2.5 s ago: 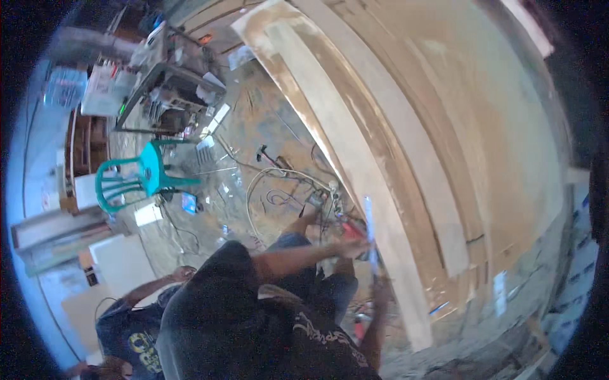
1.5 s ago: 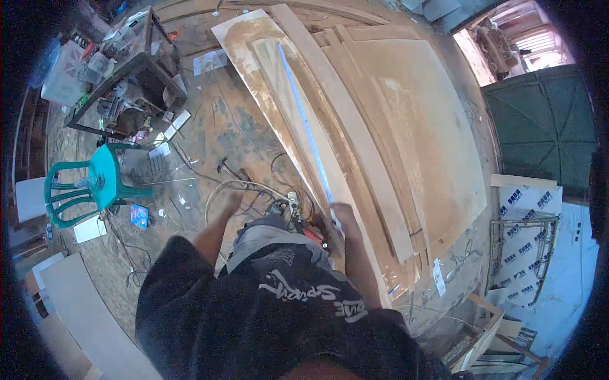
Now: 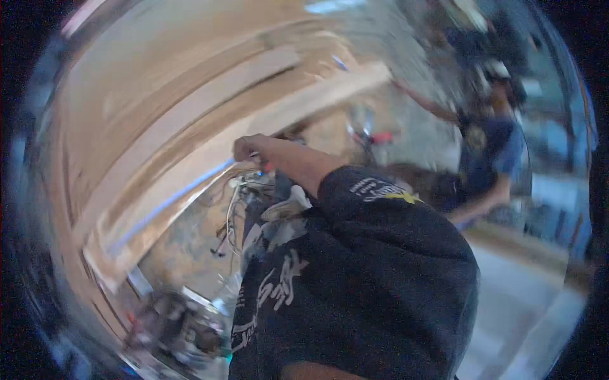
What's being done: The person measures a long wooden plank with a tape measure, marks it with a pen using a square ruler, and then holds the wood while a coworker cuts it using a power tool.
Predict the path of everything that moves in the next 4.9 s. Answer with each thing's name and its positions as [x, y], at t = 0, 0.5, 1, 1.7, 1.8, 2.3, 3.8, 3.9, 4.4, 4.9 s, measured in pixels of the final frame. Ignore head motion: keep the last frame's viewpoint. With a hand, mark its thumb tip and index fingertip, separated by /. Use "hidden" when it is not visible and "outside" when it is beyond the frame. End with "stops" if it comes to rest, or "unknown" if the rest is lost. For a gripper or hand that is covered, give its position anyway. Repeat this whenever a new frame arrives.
red tape measure: [240, 159] [315, 123] [371, 106] [361, 79] [359, 71] [340, 78] [347, 74] stops
long pale wooden plank: [224, 147] [224, 147] [224, 147] [224, 147] [224, 147] [224, 147] [337, 143] [329, 140] [321, 129] [324, 129]
left hand: [248, 272]/[247, 273] [253, 156]/[246, 151] [336, 121]/[331, 112] [313, 85]/[307, 84] [317, 79]/[311, 77] [308, 87]/[305, 86] [330, 107]/[332, 96] [330, 103]/[330, 93] [327, 94]/[319, 84] [326, 100]/[321, 88]
right hand: [245, 167]/[244, 161] [318, 127]/[317, 122] [373, 108]/[371, 106] [359, 84]/[355, 83] [355, 75]/[352, 74] [341, 78]/[338, 75] [400, 83]/[408, 90] [401, 84]/[405, 88] [401, 77]/[405, 80] [404, 83]/[406, 84]

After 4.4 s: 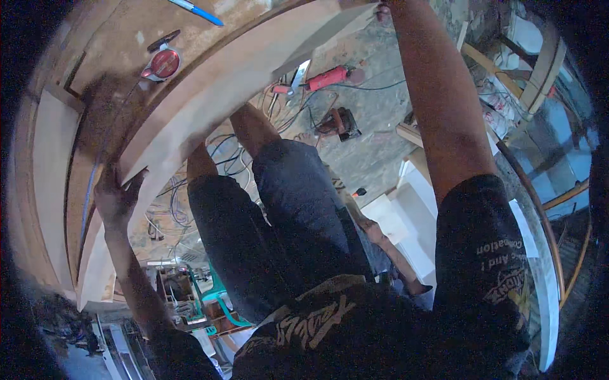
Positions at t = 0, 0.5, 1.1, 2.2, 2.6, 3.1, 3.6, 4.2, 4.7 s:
long pale wooden plank: [190, 119] [194, 116] [187, 115] [172, 164] [147, 154] [132, 229] [175, 194] [128, 287] hidden
left hand: [140, 169]/[118, 150] [149, 173]/[126, 157] [160, 165]/[145, 160] [102, 237]/[102, 220] [111, 186]/[115, 179] [117, 252]/[103, 232] [83, 244]/[88, 220] unknown
right hand: outside/[375, 5] [368, 18]/[376, 13] [350, 20]/[359, 24] [356, 20]/[371, 5] [193, 147]/[171, 122] [209, 224]/[186, 207] [269, 220]/[262, 206] [262, 260]/[282, 256] [238, 252]/[238, 229]

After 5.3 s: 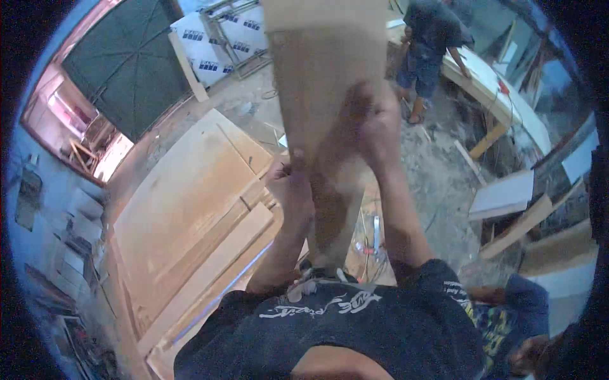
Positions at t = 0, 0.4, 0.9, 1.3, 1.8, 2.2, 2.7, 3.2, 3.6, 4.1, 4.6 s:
long pale wooden plank: [333, 128] [344, 115] [279, 204] [256, 274] [260, 282] [297, 265] [301, 260] [305, 254] [302, 254] stops
left hand: [288, 147]/[298, 160] [313, 216]/[295, 206] [273, 272]/[257, 277] [244, 305]/[230, 309] [231, 303]/[224, 306] [238, 304]/[230, 294] [277, 289]/[266, 267] [277, 287]/[262, 266] stops
right hand: [348, 87]/[361, 75] [388, 94]/[372, 97] [388, 69]/[358, 65] [349, 147]/[338, 150] [326, 218]/[320, 223] [320, 238]/[313, 242] [300, 264]/[312, 263] [306, 247]/[316, 245] [306, 248]/[317, 242] [308, 240]/[327, 238] [319, 206]/[339, 201]

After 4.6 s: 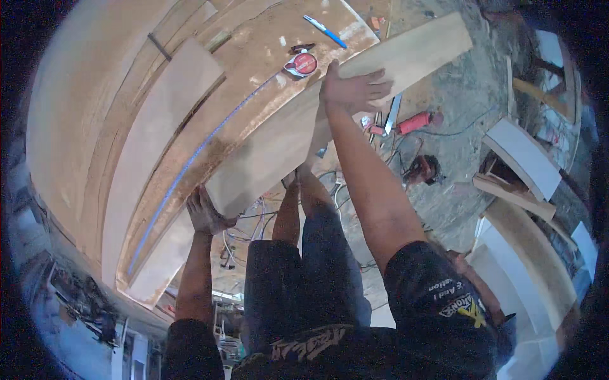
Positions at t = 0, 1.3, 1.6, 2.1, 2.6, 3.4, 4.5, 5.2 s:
red tape measure: [303, 65] [357, 269] [321, 292] [348, 296] [402, 232] [335, 219] [315, 154] [257, 157]
long pale wooden plank: [276, 147] [176, 228] stops
left hand: [234, 212]/[201, 183] [247, 239]/[232, 233] [278, 266]/[278, 266] [253, 252]/[251, 247] [256, 259]/[257, 254] [186, 250]/[184, 238] [206, 192]/[217, 194] unknown
right hand: [334, 62]/[385, 68] [347, 262]/[335, 234] [315, 288]/[297, 256] [332, 290]/[315, 261] [381, 223]/[372, 204] [336, 228]/[327, 195] [318, 134]/[311, 117] [266, 173]/[262, 155]

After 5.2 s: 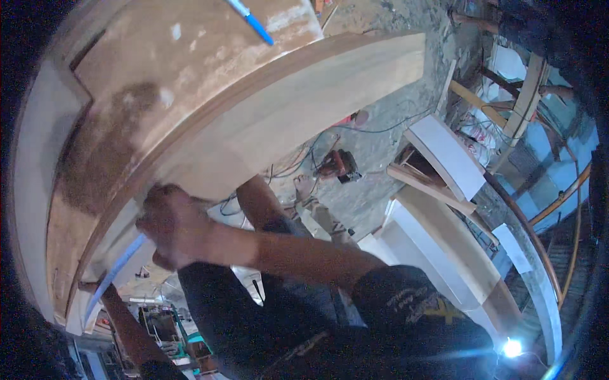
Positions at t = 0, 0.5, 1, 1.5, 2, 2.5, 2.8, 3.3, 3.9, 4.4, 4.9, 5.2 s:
red tape measure: [152, 231] [157, 228] [208, 175] [194, 178] [170, 261] [124, 287] [126, 266] [142, 265] [137, 257] [134, 259] [132, 248] [135, 261]
right hand: [167, 249]/[157, 225] [168, 242]/[154, 222] [195, 206]/[167, 194] [198, 191]/[170, 186] [197, 236]/[173, 227] [129, 285]/[120, 280] [131, 272]/[120, 266] [147, 268]/[135, 262] [144, 258]/[133, 252] [140, 259]/[127, 254] [138, 248]/[128, 243] [137, 249]/[133, 244]

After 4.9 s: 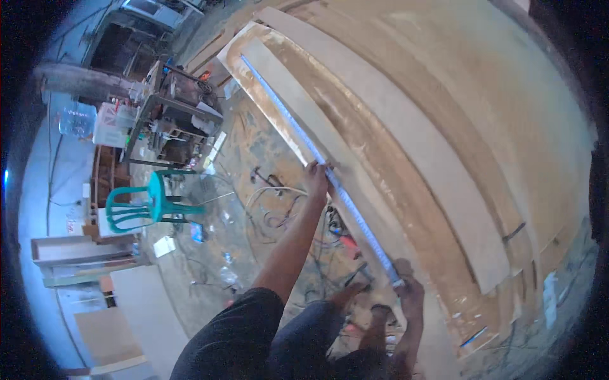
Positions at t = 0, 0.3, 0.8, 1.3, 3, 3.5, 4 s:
red tape measure: [400, 286] [395, 289] [394, 289] [401, 303] outside stops
left hand: [320, 161]/[319, 155] [325, 163]/[323, 156] [323, 163]/[320, 157] [371, 225]/[364, 206] [437, 363]/[455, 355] [433, 360]/[450, 352] [432, 360]/[447, 352]
right hand: [394, 286]/[396, 276] [394, 286]/[393, 279] [393, 290]/[391, 281] [397, 302]/[405, 289] outside outside outside

